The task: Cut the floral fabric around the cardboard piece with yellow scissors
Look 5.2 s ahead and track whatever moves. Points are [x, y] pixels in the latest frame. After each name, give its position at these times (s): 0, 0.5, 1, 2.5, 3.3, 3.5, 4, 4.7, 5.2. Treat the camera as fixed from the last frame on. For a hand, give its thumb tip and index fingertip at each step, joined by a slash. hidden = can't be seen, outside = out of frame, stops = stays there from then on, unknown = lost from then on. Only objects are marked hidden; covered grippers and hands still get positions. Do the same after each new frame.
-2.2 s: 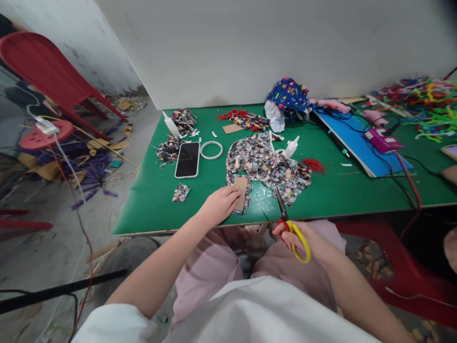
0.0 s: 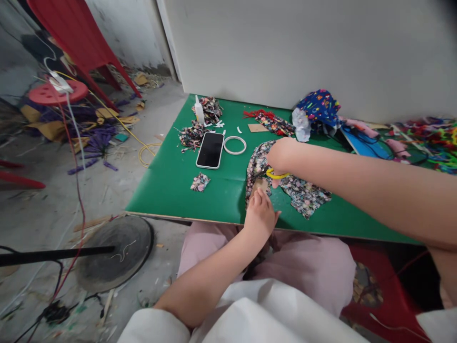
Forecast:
large floral fabric: [263, 158] [263, 158] [263, 158] [263, 158] [263, 158] [263, 158] [263, 158] [280, 150] [281, 151]
left hand: [278, 211]/[265, 192] [277, 211]/[264, 192] [277, 211]/[264, 192] [276, 210]/[265, 192] [275, 209]/[265, 193] [275, 209]/[265, 192] [274, 209]/[265, 192] [251, 180]/[254, 174] [249, 178]/[249, 179]
right hand: [269, 179]/[276, 165] [271, 174]/[272, 171] [264, 174]/[266, 178] [264, 180]/[273, 169] [274, 177]/[275, 171] [272, 177]/[274, 173] [276, 177]/[278, 171] [277, 176]/[271, 175] [283, 182]/[279, 179]

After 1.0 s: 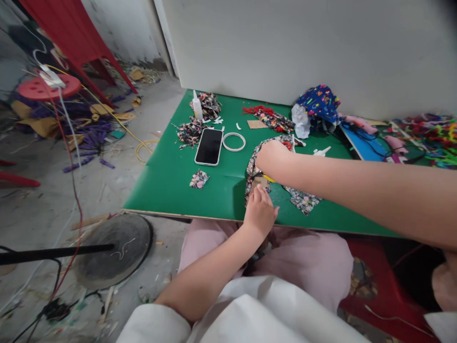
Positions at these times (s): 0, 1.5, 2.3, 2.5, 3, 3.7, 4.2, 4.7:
yellow-handled scissors: [265, 176] [271, 174] [270, 176] [271, 176] [273, 176] [269, 178] [270, 177] [274, 173]
large floral fabric: [256, 157] [256, 157] [256, 157] [256, 157] [256, 157] [286, 146] [287, 147] [277, 152]
left hand: [277, 207]/[264, 189] [275, 206]/[264, 189] [275, 206]/[265, 189] [275, 205]/[265, 189] [273, 205]/[264, 189] [251, 177]/[254, 171] [249, 174]/[248, 176] [248, 175]/[249, 175]
right hand: [264, 171]/[266, 174] [264, 177]/[273, 166] [274, 174]/[274, 168] [272, 173]/[274, 169] [275, 174]/[278, 168] [277, 173]/[271, 172] [283, 178]/[279, 175] [279, 178]/[282, 169]

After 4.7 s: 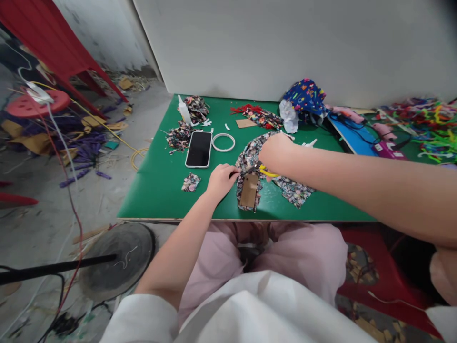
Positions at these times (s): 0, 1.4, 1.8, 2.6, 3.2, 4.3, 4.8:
yellow-handled scissors: [262, 170] [254, 178] [274, 168] [274, 187] [264, 192] [275, 204] [269, 201]
cardboard piece backed with floral fabric: [248, 191] [248, 191] [248, 191] [249, 194] [234, 203] [224, 197] [223, 197]
large floral fabric: [256, 150] [264, 140] [266, 152] [276, 160] [281, 165] [274, 168] [274, 168]
left hand: [239, 174]/[239, 174] [240, 175]/[240, 175] [232, 173]/[235, 165] [259, 226]/[258, 204] [226, 218]/[245, 210] [239, 211]/[237, 198] [229, 207]/[232, 201]
right hand: [267, 175]/[269, 165] [260, 175]/[258, 177] [266, 172]/[277, 167] [271, 186]/[271, 186] [255, 194]/[257, 196] [267, 212]/[283, 217] [259, 208]/[279, 210]

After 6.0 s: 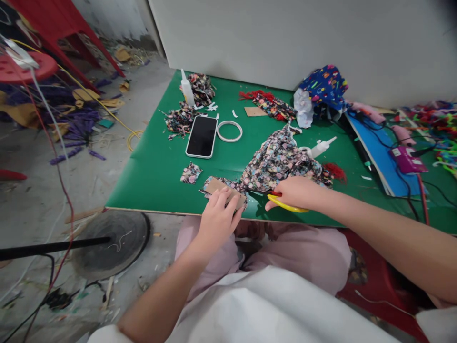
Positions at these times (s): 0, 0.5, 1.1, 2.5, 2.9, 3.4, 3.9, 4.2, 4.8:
yellow-handled scissors: [273, 198] [273, 200] [267, 204] [259, 204] [265, 206] [262, 204] [258, 204] stops
cardboard piece backed with floral fabric: [225, 192] [224, 192] [224, 192] [220, 191] [220, 190] [232, 201] stops
left hand: [240, 209]/[241, 197] [239, 208]/[240, 197] [239, 208]/[239, 197] [238, 208]/[239, 198] [238, 208]/[239, 198] [244, 184]/[243, 184] stops
right hand: [264, 202]/[282, 201] [264, 211]/[280, 200] [257, 214]/[276, 197] [253, 208]/[270, 201] [262, 210]/[276, 204] [257, 213]/[275, 202] [252, 210]/[269, 200] [255, 208]/[270, 202] [253, 205]/[267, 200]

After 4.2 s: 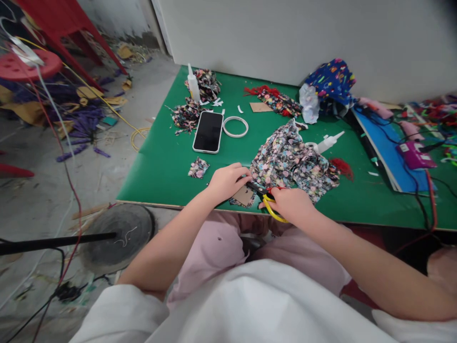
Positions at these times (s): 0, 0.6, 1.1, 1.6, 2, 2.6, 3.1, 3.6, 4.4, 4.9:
yellow-handled scissors: [266, 198] [264, 197] [269, 198] [269, 195] [263, 193] [261, 192] [271, 195] [278, 174] [262, 207] [297, 179]
cardboard piece backed with floral fabric: [241, 194] [241, 195] [240, 195] [239, 194] [239, 194] [240, 194] [239, 192] [233, 188] [238, 204] [243, 162]
left hand: [251, 177]/[249, 178] [251, 178]/[250, 179] [250, 174]/[248, 176] [249, 172]/[247, 175] [250, 172]/[247, 175] [250, 173]/[248, 176] [247, 168]/[244, 171] [241, 151]/[243, 144] [232, 207]/[235, 205] [246, 156]/[234, 168]
right hand: [262, 203]/[277, 197] [260, 200]/[274, 194] [261, 205]/[279, 193] [260, 203]/[278, 190] [259, 197]/[269, 183] [259, 194]/[266, 181] [269, 201]/[281, 194] [283, 174]/[283, 168] [267, 212]/[259, 204] [286, 181]/[286, 182]

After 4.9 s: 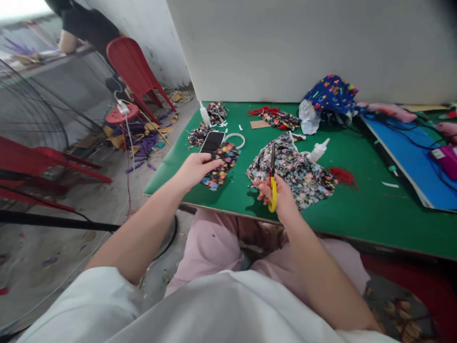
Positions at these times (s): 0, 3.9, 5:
yellow-handled scissors: [273, 182] [289, 175] [294, 174]
cardboard piece backed with floral fabric: [221, 166] [268, 180] [274, 179]
left hand: [220, 161]/[213, 170] [303, 292]/[305, 294] [324, 331]/[329, 339]
right hand: [259, 183]/[265, 186] [275, 178]/[281, 178] [282, 173]/[287, 176]

